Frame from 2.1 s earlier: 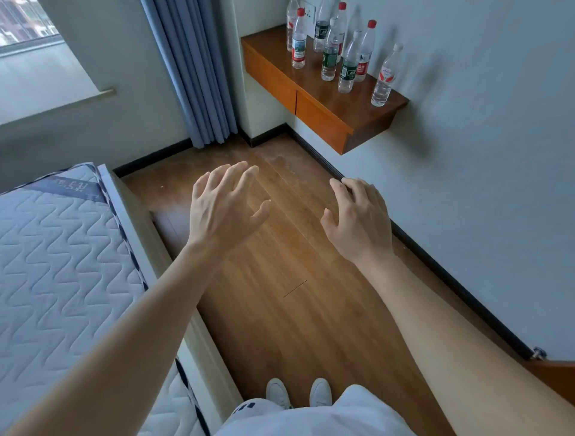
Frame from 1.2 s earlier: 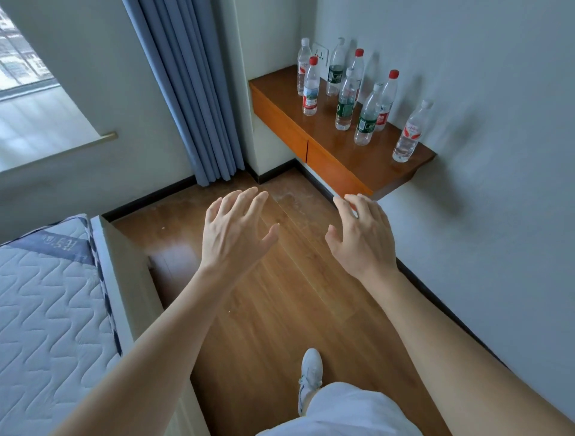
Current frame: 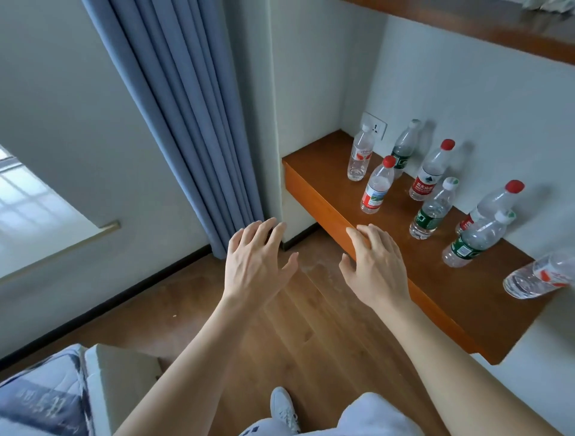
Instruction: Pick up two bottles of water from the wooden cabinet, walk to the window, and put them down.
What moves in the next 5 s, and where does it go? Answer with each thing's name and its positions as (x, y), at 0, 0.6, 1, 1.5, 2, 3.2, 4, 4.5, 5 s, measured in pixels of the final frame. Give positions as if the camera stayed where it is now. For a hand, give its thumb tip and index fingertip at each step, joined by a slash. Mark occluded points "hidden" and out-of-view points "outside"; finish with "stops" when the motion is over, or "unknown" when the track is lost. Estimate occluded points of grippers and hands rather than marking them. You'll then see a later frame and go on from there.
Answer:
red-capped water bottle: (377, 187) (377, 187) (377, 187) (377, 187) (391, 172) (356, 100) (168, 183) (19, 255) outside
green-label water bottle: (432, 210) (432, 210) (432, 210) (432, 210) (438, 208) (410, 117) (227, 158) (88, 199) outside
left hand: (293, 253)/(280, 227) (353, 194)/(346, 176) (365, 196)/(361, 179) (382, 201)/(376, 177) (399, 184)/(393, 166) (373, 105)/(361, 92) (192, 177)/(166, 179) (51, 240)/(6, 250) outside
right hand: (344, 258)/(352, 233) (399, 225)/(414, 210) (416, 238)/(438, 228) (413, 210)/(451, 221) (416, 205)/(444, 211) (389, 114)/(412, 110) (215, 173)/(221, 157) (77, 222)/(81, 199) outside

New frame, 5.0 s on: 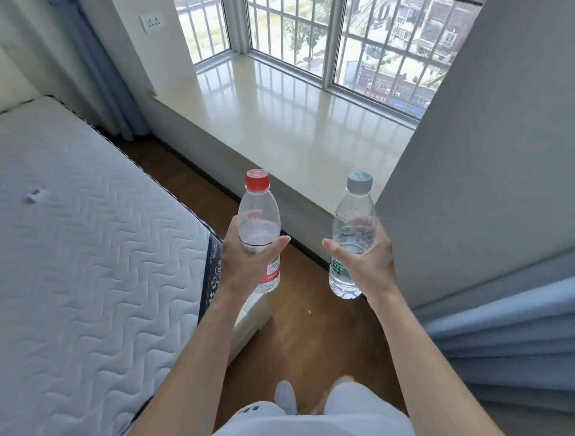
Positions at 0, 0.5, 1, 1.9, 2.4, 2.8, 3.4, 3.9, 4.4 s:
red-capped water bottle: (260, 231) (266, 143) (239, 110) (121, 49) (102, 25) (121, 4) outside (200, 28) (223, 69)
green-label water bottle: (352, 236) (331, 134) (292, 90) (173, 35) (150, 16) outside outside (215, 22) (231, 65)
left hand: (287, 239)/(260, 215) (286, 146)/(262, 131) (255, 110)/(233, 101) (140, 52)/(118, 42) (118, 29)/(101, 19) (135, 8)/outside (179, 2)/outside (201, 27)/(202, 25) (222, 70)/(223, 67)
right hand: (322, 245)/(348, 227) (312, 147)/(326, 137) (278, 107)/(287, 96) (166, 51)/(175, 45) (145, 30)/(152, 25) (153, 12)/(160, 5) (189, 6)/(202, 5) (212, 32)/(222, 31) (227, 73)/(237, 73)

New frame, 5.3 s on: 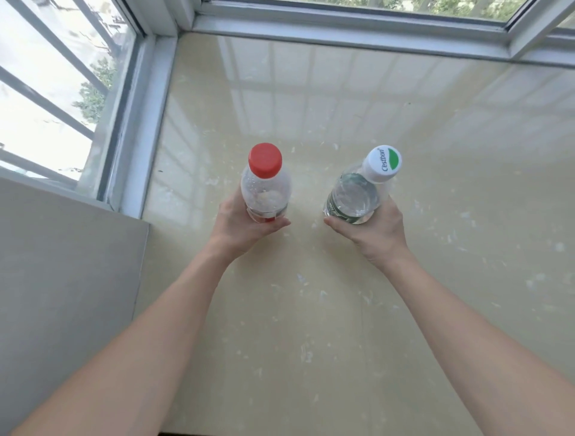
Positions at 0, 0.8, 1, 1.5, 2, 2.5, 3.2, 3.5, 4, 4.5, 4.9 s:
red-capped water bottle: (266, 186) (292, 220) (292, 220) (292, 220) (292, 220) hidden hidden hidden hidden hidden hidden
left hand: (288, 222)/(269, 195) (236, 232)/(182, 123) unknown
right hand: (325, 220)/(347, 192) (542, 240)/(560, 166) unknown

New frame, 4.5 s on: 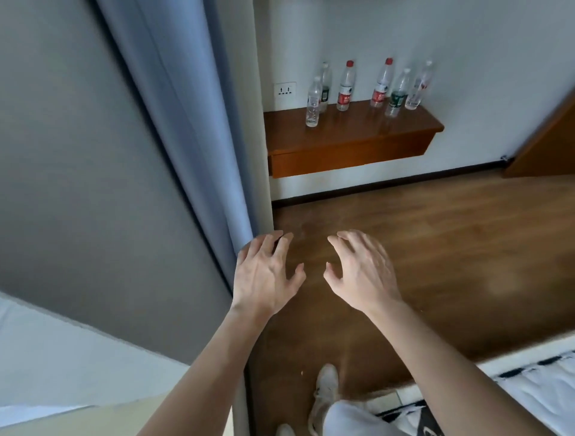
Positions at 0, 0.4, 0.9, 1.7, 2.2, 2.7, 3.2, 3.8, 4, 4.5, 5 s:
white-capped clear bottle with red and white label: (314, 102) (314, 102) (314, 102) (314, 102) (314, 102) (314, 102) (307, 99) (306, 57) (303, 57) (288, 71) (327, 118)
green-label water bottle: (324, 88) (324, 88) (324, 88) (324, 88) (324, 88) (324, 88) (319, 86) (328, 56) (326, 55) (299, 59) (307, 97)
left hand: (299, 267)/(285, 241) (328, 192)/(317, 175) (362, 125)/(353, 114) (328, 102)/(318, 96) (319, 100)/(302, 96) (325, 95)/(306, 95) (317, 97)/(304, 96) (317, 49)/(303, 58) (313, 46)/(300, 58) (294, 60)/(282, 70) (324, 106)/(318, 113)
right hand: (331, 268)/(336, 244) (350, 198)/(356, 183) (382, 137)/(386, 125) (350, 92)/(351, 86) (334, 92)/(335, 87) (318, 93)/(326, 86) (314, 90)/(318, 85) (320, 63)/(327, 54) (317, 61)/(323, 52) (298, 69)/(292, 60) (317, 110)/(302, 102)

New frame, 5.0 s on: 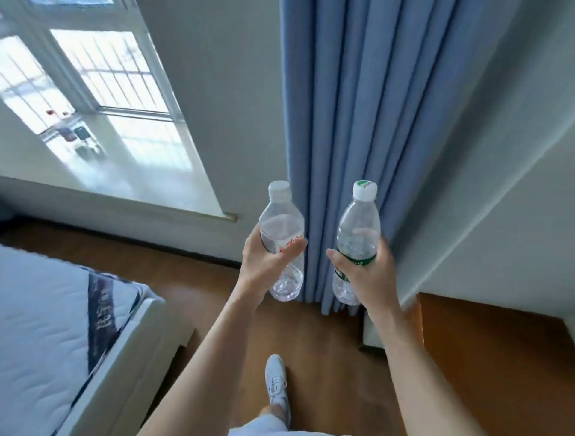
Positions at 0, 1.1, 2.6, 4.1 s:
white-capped clear bottle with red and white label: (283, 240) (40, 188) outside outside
green-label water bottle: (356, 243) (95, 168) outside outside
left hand: (305, 243)/(292, 226) (69, 187)/(46, 182) outside outside
right hand: (327, 253)/(351, 237) (87, 187)/(109, 173) outside outside

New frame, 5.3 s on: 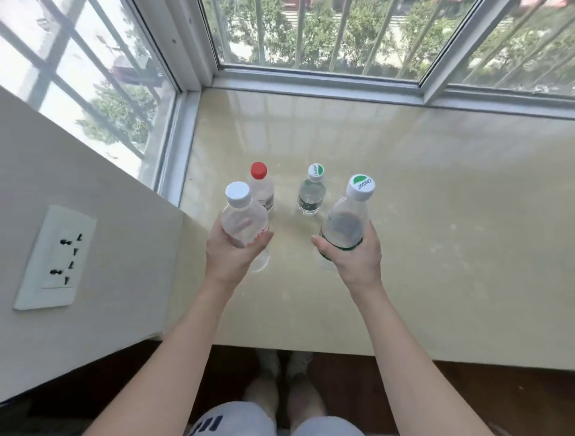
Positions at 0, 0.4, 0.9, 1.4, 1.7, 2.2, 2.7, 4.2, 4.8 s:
white-capped clear bottle with red and white label: (245, 226) (256, 229) (257, 237) (258, 234) (258, 239) (258, 239) (258, 239) hidden hidden
green-label water bottle: (344, 223) (310, 230) (311, 232) (311, 234) (312, 234) (312, 234) (312, 234) hidden hidden
left hand: (270, 236)/(250, 216) (279, 237)/(261, 222) (276, 249)/(259, 229) (274, 251)/(259, 236) (256, 260)/(241, 228) (223, 212)/(209, 166) (260, 151)/(236, 71) outside outside
right hand: (313, 240)/(338, 220) (294, 242)/(317, 226) (292, 245)/(311, 232) (292, 250)/(311, 233) (317, 267)/(331, 234) (354, 210)/(363, 172) (363, 144)/(385, 80) outside outside

